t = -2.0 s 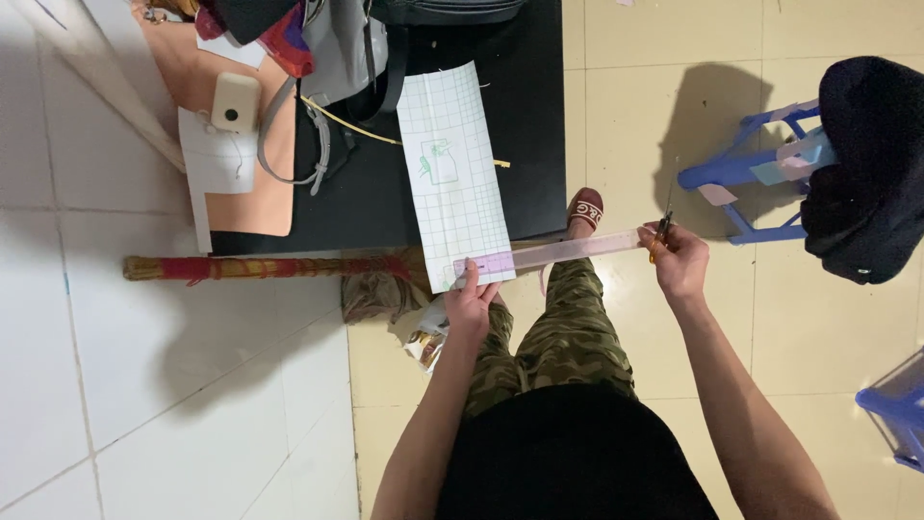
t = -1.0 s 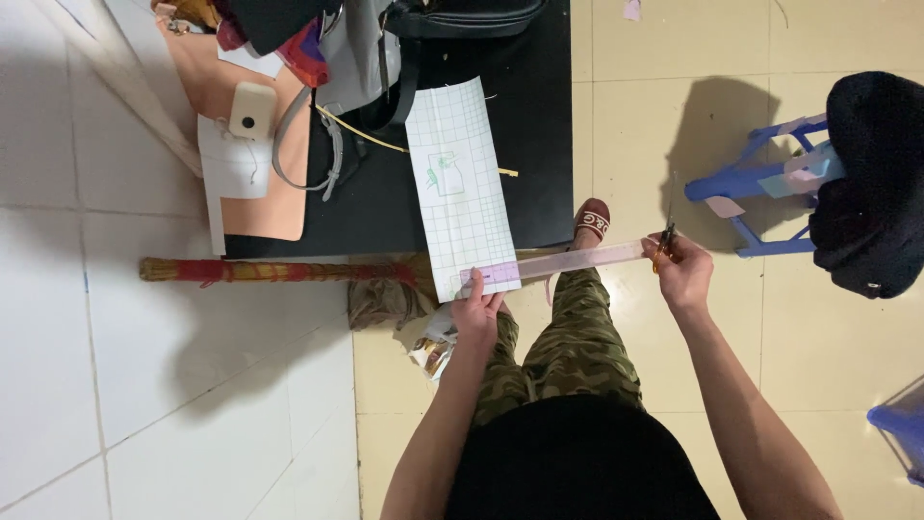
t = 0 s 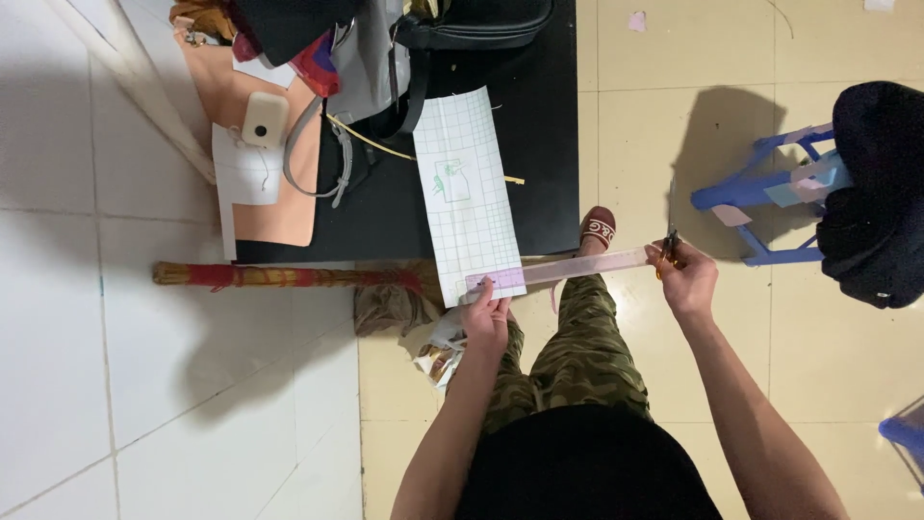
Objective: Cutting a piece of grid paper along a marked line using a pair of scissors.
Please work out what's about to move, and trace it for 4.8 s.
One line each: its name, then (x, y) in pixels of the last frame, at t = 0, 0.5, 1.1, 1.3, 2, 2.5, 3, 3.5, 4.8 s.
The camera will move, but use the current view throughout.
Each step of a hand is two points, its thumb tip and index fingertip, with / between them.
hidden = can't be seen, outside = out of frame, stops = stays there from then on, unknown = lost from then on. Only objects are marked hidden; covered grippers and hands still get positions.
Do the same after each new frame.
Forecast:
grid paper sheet with green drawings: (469, 196) (468, 197) (468, 196) (467, 193) (481, 180) (479, 180) (511, 175) (500, 176) (534, 170)
translucent pink ruler: (564, 269) (563, 268) (563, 266) (561, 267) (578, 242) (587, 234) (592, 257) (592, 254) (610, 245)
orange-handled scissors: (671, 240) (671, 241) (671, 240) (670, 241) (553, 341) (583, 338) (691, 269) (666, 256) (691, 251)
left hand: (489, 279)/(485, 281) (489, 278)/(487, 282) (489, 280)/(486, 283) (486, 279)/(484, 283) (514, 265)/(515, 261) (514, 262)/(494, 278) (523, 264)/(504, 256) (519, 267)/(515, 282) (500, 247)/(490, 234)
right hand: (645, 251)/(653, 250) (643, 251)/(652, 249) (645, 249)/(652, 249) (642, 250)/(652, 247) (537, 356)/(546, 384) (565, 349)/(577, 372) (663, 263)/(658, 273) (632, 256)/(637, 259) (655, 245)/(661, 250)

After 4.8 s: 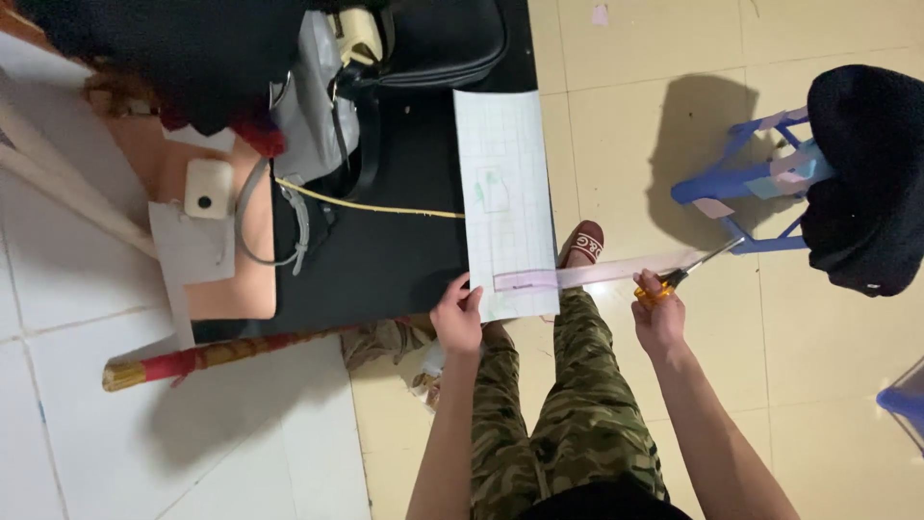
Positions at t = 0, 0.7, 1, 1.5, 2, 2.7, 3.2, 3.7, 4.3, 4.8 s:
grid paper sheet with green drawings: (507, 204) (500, 178) (499, 175) stops
left hand: (480, 288)/(468, 275) (489, 272)/(500, 254) (502, 277)/(500, 254) (509, 284)/(502, 253) (507, 290)/(498, 255) (512, 272)/(503, 250) stops

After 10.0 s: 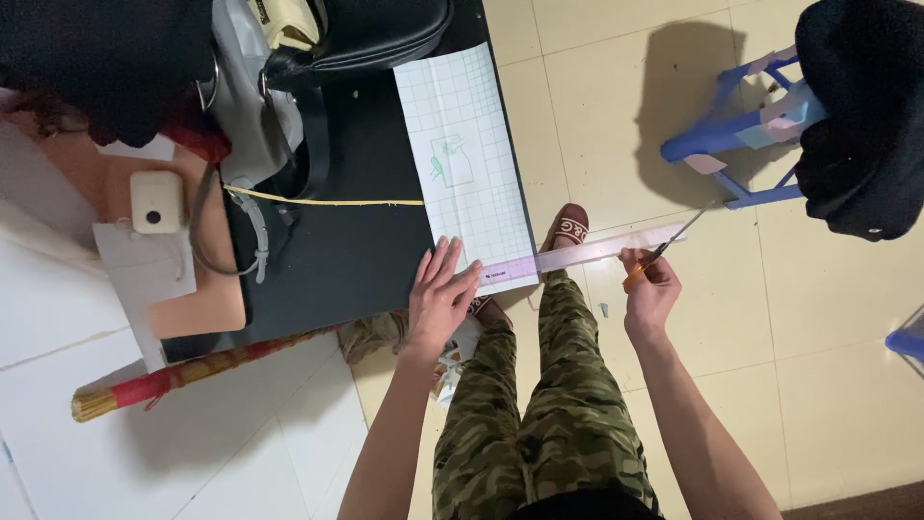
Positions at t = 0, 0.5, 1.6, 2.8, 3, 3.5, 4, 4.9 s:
orange-handled scissors: (660, 250) (658, 250) (663, 254) (506, 363) (508, 362) (505, 362) stops
left hand: (483, 279)/(482, 256) (481, 278)/(484, 263) (478, 281)/(489, 280) stops
right hand: (624, 250)/(632, 254) (624, 250)/(633, 254) (629, 251)/(632, 262) (489, 370)/(506, 401) (491, 372)/(509, 404) (489, 370)/(507, 405) (483, 369)/(503, 401) (482, 367)/(500, 399)

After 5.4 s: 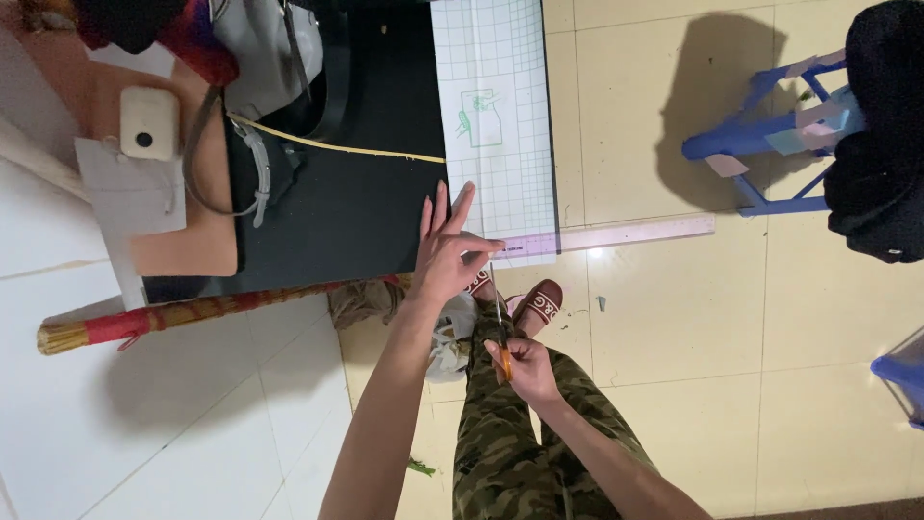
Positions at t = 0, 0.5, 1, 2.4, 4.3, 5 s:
grid paper sheet with green drawings: (497, 130) (497, 130) (496, 132) (504, 151) (408, 380) (444, 406)
translucent pink ruler: (603, 235) (604, 236) (603, 237) (597, 149) (541, 156) (541, 156)
orange-handled scissors: (502, 334) (503, 335) (496, 353) (644, 164) (587, 329) (582, 292)
left hand: (491, 248)/(505, 247) (491, 249)/(506, 247) (490, 251)/(505, 247) (515, 232)/(491, 221) (444, 440)/(445, 368) (525, 510)/(481, 447)
right hand: (486, 343)/(498, 373) (488, 340)/(498, 375) (484, 355)/(491, 384) (647, 178)/(647, 164) (573, 388)/(635, 310) (563, 354)/(634, 316)

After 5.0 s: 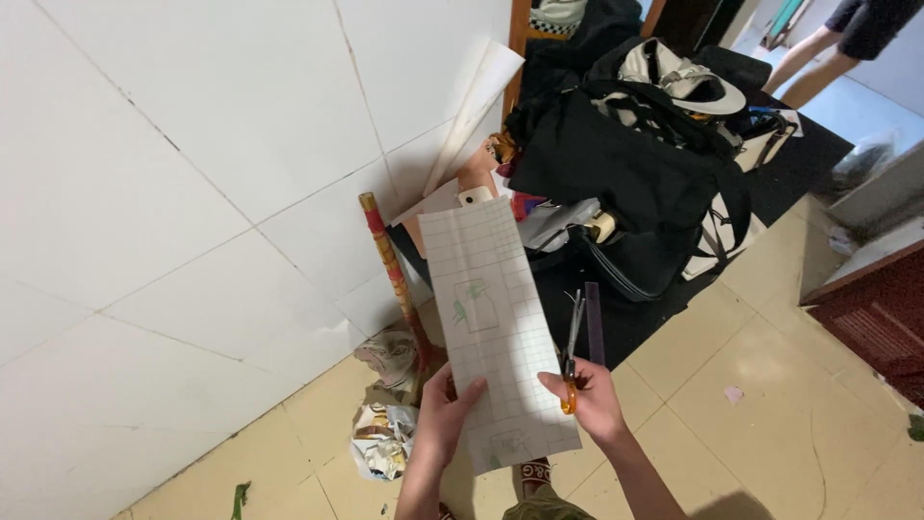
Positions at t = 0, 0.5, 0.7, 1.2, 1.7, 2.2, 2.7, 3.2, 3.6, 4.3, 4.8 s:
grid paper sheet with green drawings: (498, 332) (472, 281) (450, 257) (442, 236) (451, 229) (439, 230) (415, 236) (427, 233) (423, 234) (413, 235) (422, 224)
orange-handled scissors: (570, 361) (595, 379) (573, 423) (528, 430) (523, 415) (514, 411) (505, 409) (509, 412) (511, 410) stops
left hand: (484, 380)/(484, 362) (467, 357)/(467, 332) (452, 331)/(448, 314) (447, 307)/(436, 283) (454, 310)/(445, 285) (445, 310)/(435, 286) (422, 311)/(413, 288) (434, 313)/(425, 298) (433, 313)/(422, 294) (425, 309)/(416, 287) (434, 309)/(423, 289)
right hand: (540, 376)/(575, 391) (574, 390)/(573, 410) (552, 436)/(559, 453) (510, 443)/(529, 464) (503, 429)/(526, 453) (497, 426)/(527, 448) (489, 426)/(517, 450) (492, 427)/(514, 451) (493, 425)/(514, 451) (494, 423)/(528, 443) (495, 422)/(527, 447)

